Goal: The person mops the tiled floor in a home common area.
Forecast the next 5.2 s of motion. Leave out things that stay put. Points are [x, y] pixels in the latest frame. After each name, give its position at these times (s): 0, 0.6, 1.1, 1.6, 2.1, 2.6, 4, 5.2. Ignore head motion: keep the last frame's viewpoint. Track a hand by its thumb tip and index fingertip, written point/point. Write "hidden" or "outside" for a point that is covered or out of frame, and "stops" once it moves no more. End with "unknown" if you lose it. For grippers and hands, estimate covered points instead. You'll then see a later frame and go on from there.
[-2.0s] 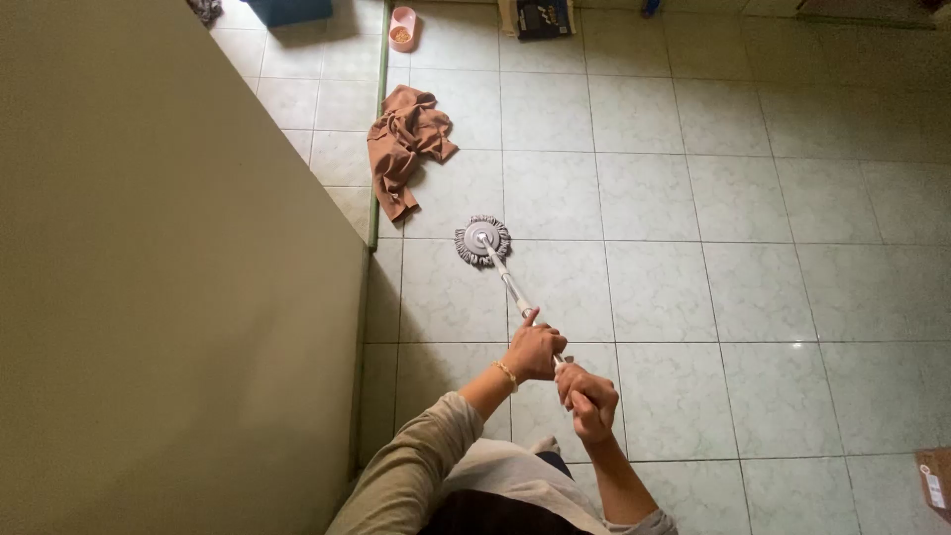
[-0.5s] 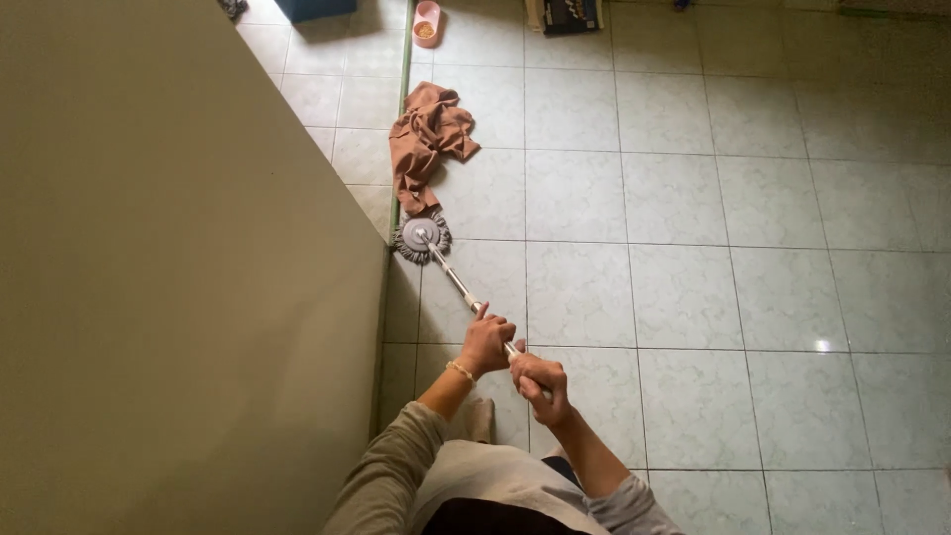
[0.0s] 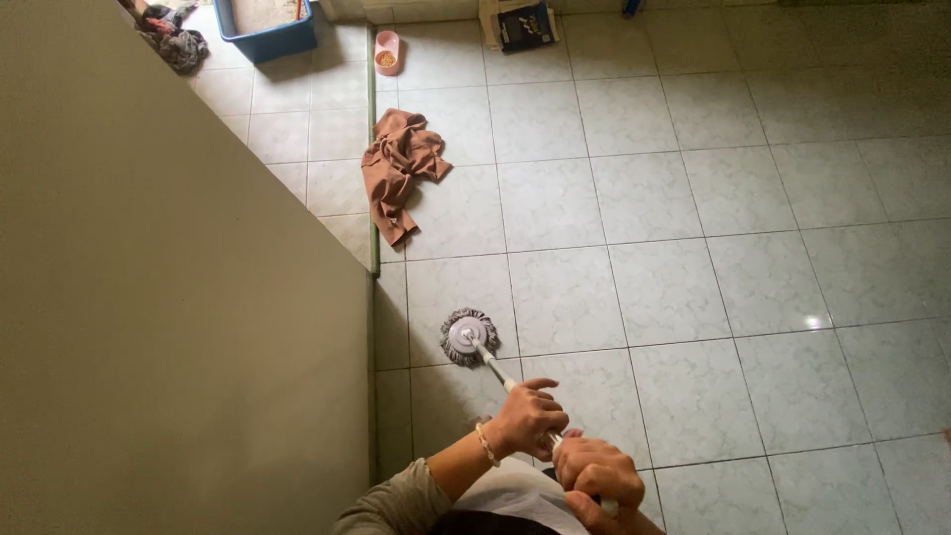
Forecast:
spin mop with round gray head: [498, 369] [475, 286] [542, 359] [520, 276] [529, 355] [472, 265] [416, 288] [409, 178]
left hand: [561, 435]/[546, 429] [522, 351]/[509, 345] [607, 437]/[586, 436] [548, 349]/[540, 336] [604, 439]/[581, 436] [517, 333]/[503, 328] [491, 353]/[469, 360] [464, 261]/[452, 259]
right hand: [566, 493]/[583, 493] [518, 392]/[523, 399] [613, 486]/[626, 494] [547, 380]/[549, 389] [624, 495]/[637, 502] [507, 364]/[510, 373] [469, 387]/[483, 392] [437, 260]/[443, 267]

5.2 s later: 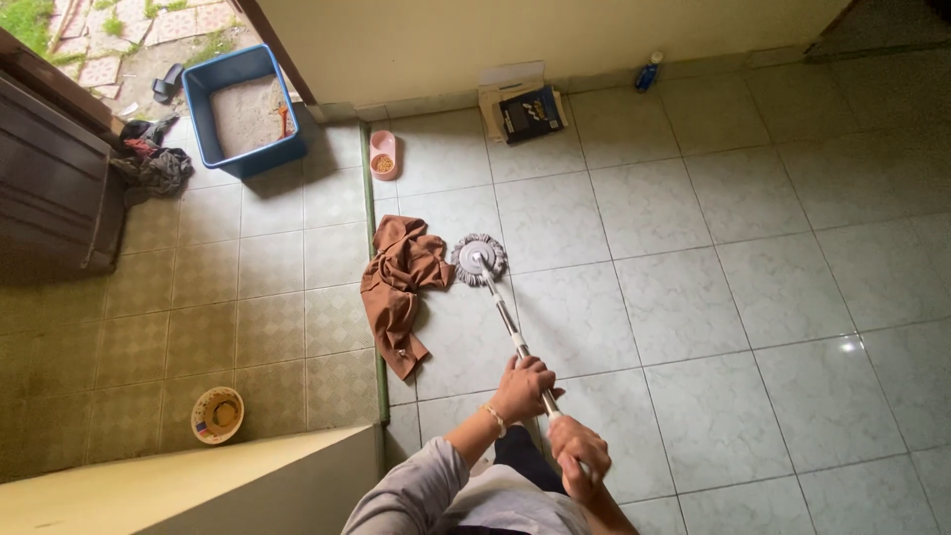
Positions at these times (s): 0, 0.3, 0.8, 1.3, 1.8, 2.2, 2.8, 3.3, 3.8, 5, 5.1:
spin mop with round gray head: [507, 315] [485, 255] [502, 218] [498, 170] [461, 107] [469, 101] [531, 166] [491, 124] [500, 146] [483, 178] [471, 169]
left hand: [562, 395]/[547, 391] [535, 326]/[519, 321] [553, 281]/[539, 284] [551, 235]/[539, 234] [493, 182]/[486, 178] [506, 180]/[498, 178] [595, 245]/[577, 247] [524, 198]/[518, 192] [541, 234]/[535, 224] [539, 260]/[527, 260] [521, 252]/[511, 249]
right hand: [562, 452]/[568, 459] [530, 349]/[533, 356] [559, 287]/[567, 294] [562, 227]/[559, 236] [469, 156]/[468, 158] [495, 146]/[493, 156] [596, 226]/[609, 231] [515, 174]/[516, 180] [542, 213]/[540, 224] [525, 243]/[530, 247] [502, 231]/[504, 235]

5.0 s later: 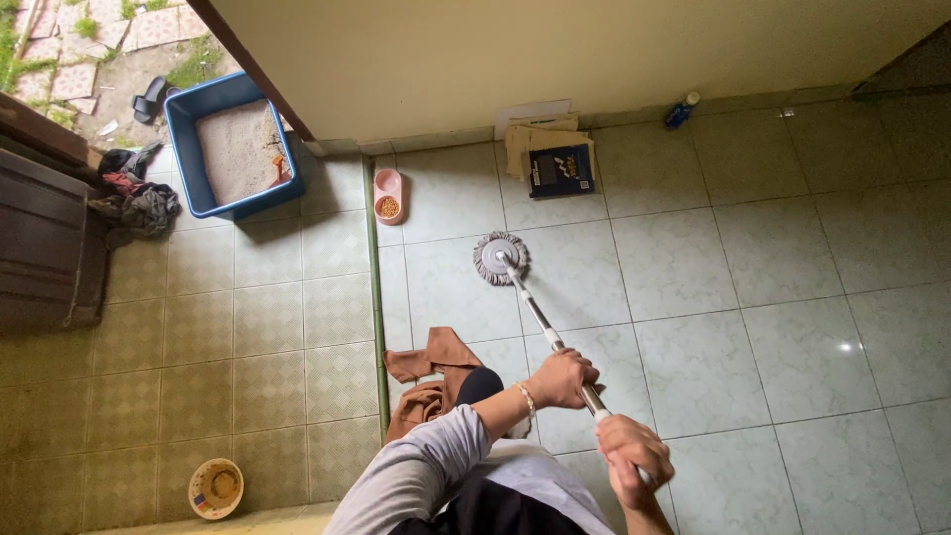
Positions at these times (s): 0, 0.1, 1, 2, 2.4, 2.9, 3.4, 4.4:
spin mop with round gray head: [536, 311] [519, 291] [462, 219] [552, 298] [587, 235] [587, 183] [591, 174] [638, 353]
left hand: [600, 391]/[584, 387] [574, 369]/[562, 364] [517, 289]/[506, 287] [586, 403]/[580, 390] [603, 322]/[592, 316] [596, 270]/[590, 263] [606, 259]/[599, 254] [607, 468]/[604, 448]
right hand: [615, 452]/[620, 455] [580, 420]/[582, 423] [494, 309]/[497, 316] [583, 411]/[589, 414] [601, 328]/[603, 334] [598, 274]/[596, 278] [623, 258]/[616, 266] [651, 473]/[641, 492]

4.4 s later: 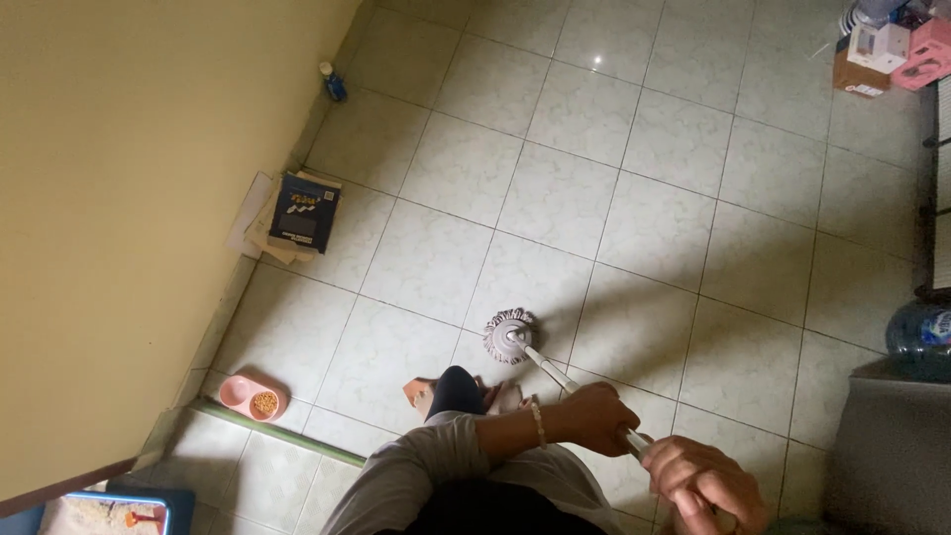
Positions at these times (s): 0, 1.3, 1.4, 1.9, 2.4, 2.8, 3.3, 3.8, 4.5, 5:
spin mop with round gray head: [553, 372] [433, 288] [412, 313] [367, 330] [408, 214] [415, 160] [396, 109] [354, 57] [364, 10] outside
left hand: [629, 444]/[611, 434] [512, 328]/[495, 331] [500, 335]/[485, 341] [465, 336]/[457, 337] [471, 258]/[461, 258] [478, 212]/[471, 211] [455, 160]/[449, 159] [422, 116]/[415, 113] [424, 66]/[416, 74] [458, 69]/[453, 70]
right hand: [676, 491]/[687, 507] [523, 360]/[531, 368] [514, 359]/[525, 367] [486, 313]/[495, 332] [447, 270]/[462, 283] [468, 199]/[471, 213] [449, 136]/[450, 138] [406, 67]/[411, 78] outside/[391, 11] [428, 23]/[433, 27]

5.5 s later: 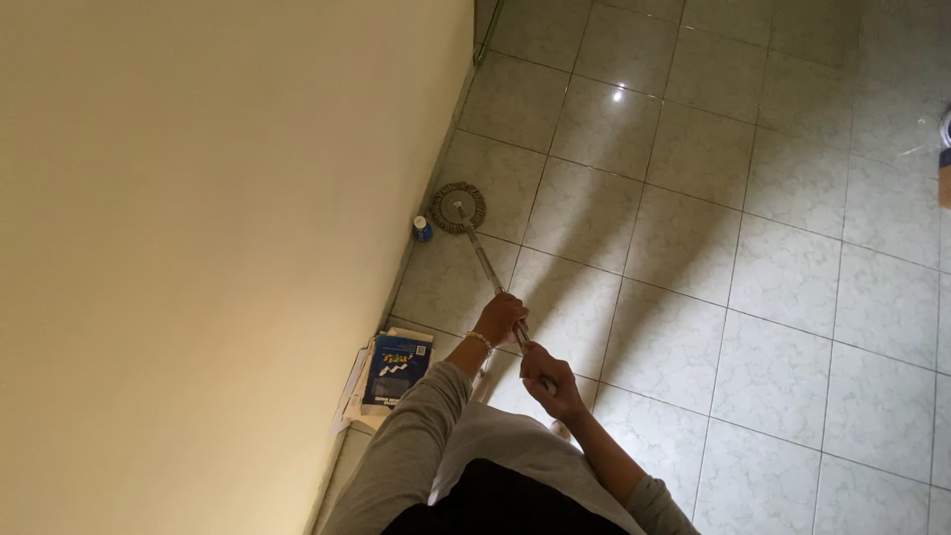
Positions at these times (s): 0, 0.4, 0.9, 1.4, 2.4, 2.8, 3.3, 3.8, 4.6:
spin mop with round gray head: [490, 272] [479, 284] [456, 293] [432, 300] [439, 281] [428, 222] [413, 162] [401, 182] [360, 224]
left hand: [524, 329]/[518, 325] [517, 333]/[512, 331] [503, 342]/[496, 338] [492, 349]/[485, 347] [502, 318]/[491, 331] [470, 269]/[461, 276] [442, 234]/[430, 227] [433, 254]/[427, 247] [400, 292]/[389, 294]
right hand: [526, 381]/[537, 383] [527, 392]/[542, 395] [512, 405]/[525, 403] [496, 412]/[507, 410] [498, 381]/[525, 383] [438, 319]/[445, 327] [391, 234]/[403, 248] [375, 263]/[382, 275] [317, 314]/[319, 315]

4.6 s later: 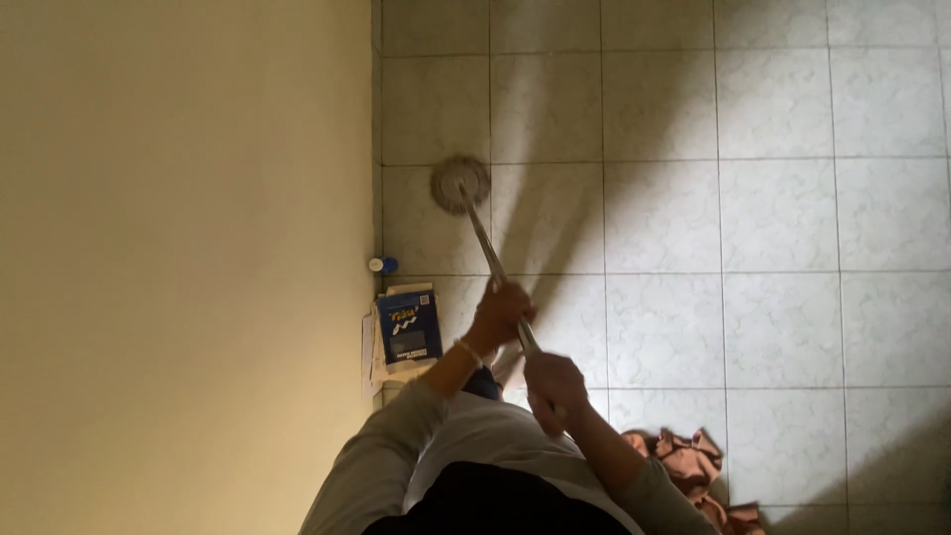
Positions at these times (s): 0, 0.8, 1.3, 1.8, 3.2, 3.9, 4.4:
spin mop with round gray head: [492, 260] [543, 391] [460, 259] [458, 173] [496, 112] [537, 120] [526, 105]
left hand: [534, 310]/[521, 314] [621, 467]/[617, 454] [517, 327]/[504, 334] [505, 240]/[491, 240] [539, 188]/[521, 186] [551, 220]/[531, 212] [511, 188]/[501, 182]
right hand: [529, 389]/[532, 389] [625, 532]/[625, 511] [503, 401]/[501, 399] [474, 272]/[469, 277] [550, 200]/[548, 187] [546, 197]/[550, 211] [503, 196]/[497, 208]

